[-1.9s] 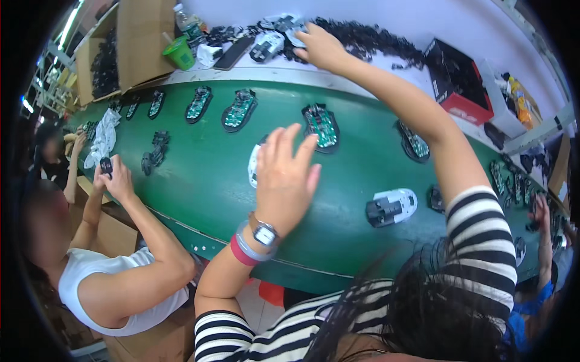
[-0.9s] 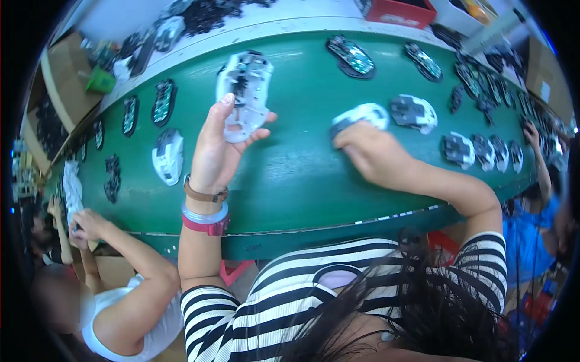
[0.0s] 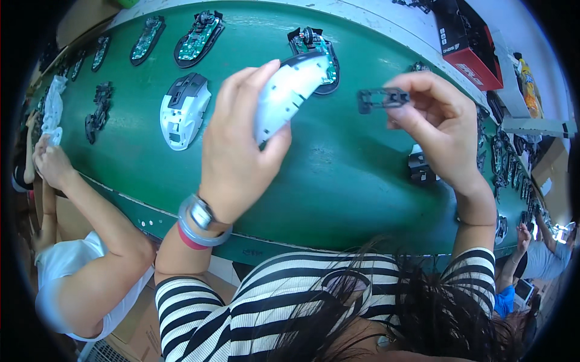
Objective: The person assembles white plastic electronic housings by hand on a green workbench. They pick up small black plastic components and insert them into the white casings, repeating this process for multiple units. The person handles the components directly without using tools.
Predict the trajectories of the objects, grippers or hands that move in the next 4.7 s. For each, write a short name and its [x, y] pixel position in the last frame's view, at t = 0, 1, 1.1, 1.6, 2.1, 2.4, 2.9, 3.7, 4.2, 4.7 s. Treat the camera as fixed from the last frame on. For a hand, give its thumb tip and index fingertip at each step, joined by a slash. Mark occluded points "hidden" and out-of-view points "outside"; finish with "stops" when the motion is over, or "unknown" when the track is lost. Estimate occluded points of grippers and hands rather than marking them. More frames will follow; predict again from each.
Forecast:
white mouse shell: [288, 95] [306, 129] [281, 129] [266, 95] [253, 99] [264, 108] [287, 124] [226, 107] [235, 107] [330, 141]
left hand: [288, 131]/[282, 71] [275, 136]/[284, 100] [254, 130]/[266, 103] [253, 105]/[262, 82] [264, 125]/[254, 80] [263, 131]/[253, 91] [288, 151]/[284, 103] [269, 127]/[253, 79] [254, 122]/[246, 78] [254, 148]/[233, 73]
right hand: [390, 111]/[385, 88] outside outside [367, 8]/outside [353, 24]/[355, 12] [437, 7]/[438, 1] [461, 44]/[456, 43] [290, 115]/[267, 106] [274, 113]/[266, 70] [351, 155]/[351, 101]

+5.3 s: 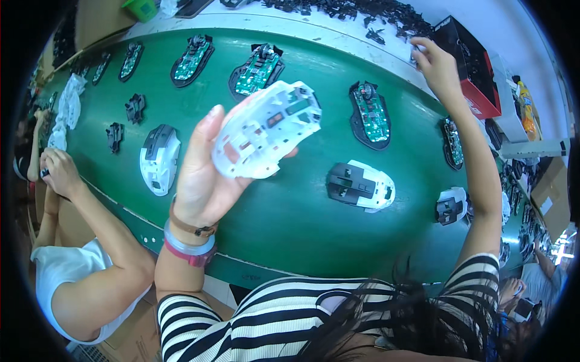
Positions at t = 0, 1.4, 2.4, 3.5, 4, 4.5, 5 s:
white mouse shell: [267, 129] [263, 144] [247, 157] [233, 160] [216, 159] [235, 161] [236, 119]
black plastic insert: [416, 52] [263, 137] [274, 159] [263, 154] [246, 159] [230, 164] hidden
left hand: [204, 104]/[265, 100] [253, 155]/[259, 113] [257, 166]/[265, 135] [235, 166]/[239, 142] [198, 158]/[253, 112] [212, 148]/[246, 118] [227, 163]/[207, 92]
right hand: [414, 54]/[410, 45] [301, 146]/[283, 105] [294, 170]/[268, 153] [283, 177]/[246, 160] [455, 40]/[460, 49] [465, 60]/[464, 59] [349, 124]/[330, 111]

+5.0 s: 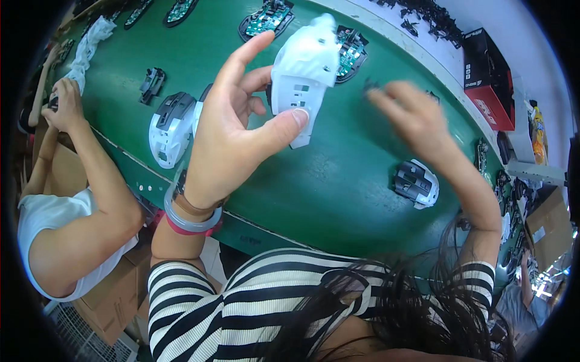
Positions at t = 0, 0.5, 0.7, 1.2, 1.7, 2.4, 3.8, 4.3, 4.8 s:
white mouse shell: [304, 80] [291, 94] [295, 97] [288, 102] [296, 100] [293, 100] [369, 203] stops
white mouse shell: [200, 109] hidden hidden hidden hidden hidden [216, 101] [306, 89] [290, 84]
black side-button piece: [372, 89] [396, 97] [411, 103] [319, 111] [371, 111] [308, 109] hidden hidden hidden
black plastic insert: hidden hidden hidden hidden hidden hidden hidden [414, 31] [383, 47]
left hand: [304, 118]/[279, 46] [286, 125]/[279, 48] [315, 140]/[292, 60] [314, 157]/[293, 69] [315, 146]/[296, 70] [313, 139]/[294, 70] [221, 129]/[219, 87] [271, 70]/[303, 60] [287, 92]/[296, 59]
right hand: [395, 110]/[381, 95] [357, 118]/[360, 107] [390, 113]/[392, 85] [316, 125]/[314, 106] [382, 106]/[380, 92] [333, 112]/[329, 89] [397, 19]/[401, 15] [418, 37]/[417, 30] [353, 93]/[332, 64]

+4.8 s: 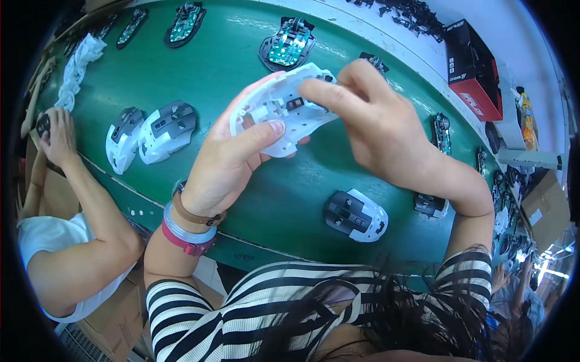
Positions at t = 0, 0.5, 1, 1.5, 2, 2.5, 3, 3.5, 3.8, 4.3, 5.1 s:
white mouse shell: [283, 109] [291, 124] [288, 118] [282, 125] [264, 125] [277, 131] [258, 121] [306, 139] [263, 125] [268, 99] [232, 85]
black plastic insert: [371, 61] [296, 127] [292, 121] [286, 121] [286, 124] [287, 139] [289, 139] [291, 139] [250, 132] hidden hidden
black side-button piece: hidden hidden hidden hidden hidden hidden hidden hidden hidden [440, 39] [375, 82]
left hand: [282, 122]/[287, 83] [287, 135]/[307, 111] [289, 138]/[293, 94] [277, 132]/[281, 98] [266, 132]/[277, 108] [272, 141]/[279, 113] [259, 126]/[270, 105] [253, 139]/[297, 100] [248, 162]/[266, 86] [235, 116]/[250, 81] [195, 84]/[215, 62]
right hand: [345, 115]/[324, 89] [316, 134]/[312, 114] [310, 144]/[310, 135] [314, 135]/[294, 113] [305, 147]/[282, 122] [313, 157]/[284, 133] [305, 144]/[272, 121] [478, 77]/[480, 78] [469, 65]/[468, 57] [445, 39]/[438, 34] [277, 158]/[272, 146]

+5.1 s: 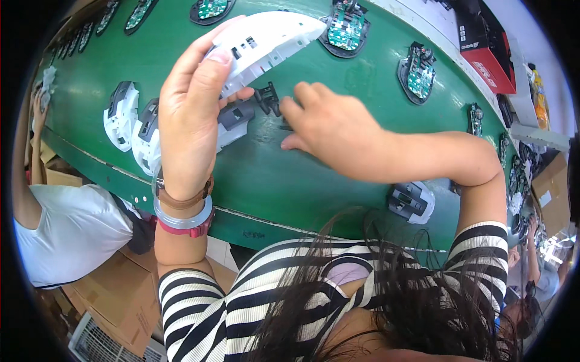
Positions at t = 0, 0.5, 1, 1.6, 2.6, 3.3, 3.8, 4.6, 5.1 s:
white mouse shell: [265, 47] [260, 50] [281, 87] [255, 102] [387, 171] stops
white mouse shell: [231, 124] [231, 124] hidden hidden [208, 104] [265, 82] [262, 83] [258, 82] [246, 93]
black side-button piece: [408, 50] [336, 104] [315, 66] [269, 97] hidden hidden hidden hidden hidden
black plastic insert: hidden hidden hidden hidden outside [272, 91] [264, 81] [262, 78] [280, 84]
left hand: [216, 48]/[235, 24] [235, 58]/[243, 28] [300, 120]/[288, 56] [293, 125]/[287, 75] [212, 150]/[195, 92] [250, 86]/[277, 57] [269, 101]/[267, 52] [256, 95]/[253, 61] [253, 95]/[255, 70]
right hand: [306, 126]/[300, 115] [341, 118]/[326, 99] [332, 66]/[295, 21] [271, 90]/[236, 74] outside [304, 86]/[287, 54] [289, 80]/[277, 61] [291, 83]/[257, 31] [301, 101]/[280, 86]

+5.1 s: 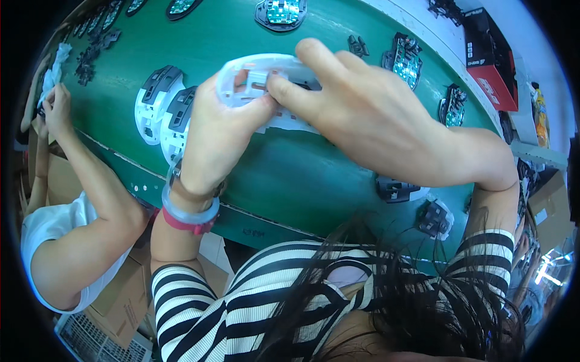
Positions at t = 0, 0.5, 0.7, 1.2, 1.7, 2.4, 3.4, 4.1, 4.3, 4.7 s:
white mouse shell: [270, 91] [263, 52] [297, 78] [308, 96] [290, 102] [318, 152] [340, 143] stops
white mouse shell: [179, 124] [179, 124] [179, 124] [179, 124] [179, 124] [179, 124] [264, 69] [255, 75] [237, 71] [240, 73]
black side-button piece: [319, 120] [319, 120] [345, 137] [312, 108] [306, 116] hidden hidden hidden hidden hidden
black plastic insert: [304, 86] [238, 49] hidden hidden hidden hidden hidden hidden hidden hidden
black plastic insert: hidden hidden hidden hidden hidden hidden outside [275, 60] [277, 63] [281, 71]
left hand: [276, 94]/[279, 70] [236, 60]/[236, 28] [276, 85]/[271, 49] [284, 112]/[286, 70] [289, 114]/[274, 53] [307, 176]/[337, 79] [221, 53]/[249, 44] [227, 61]/[271, 50] [220, 66]/[255, 49] [219, 63]/[255, 52]
right hand: [323, 105]/[305, 87] [369, 117]/[348, 96] [354, 142]/[347, 126] [324, 119]/[342, 95] [313, 124]/[315, 72] [340, 193]/[351, 106] [408, 0]/outside [312, 67]/[291, 36] [330, 79]/[270, 54] [291, 74]/[288, 44]

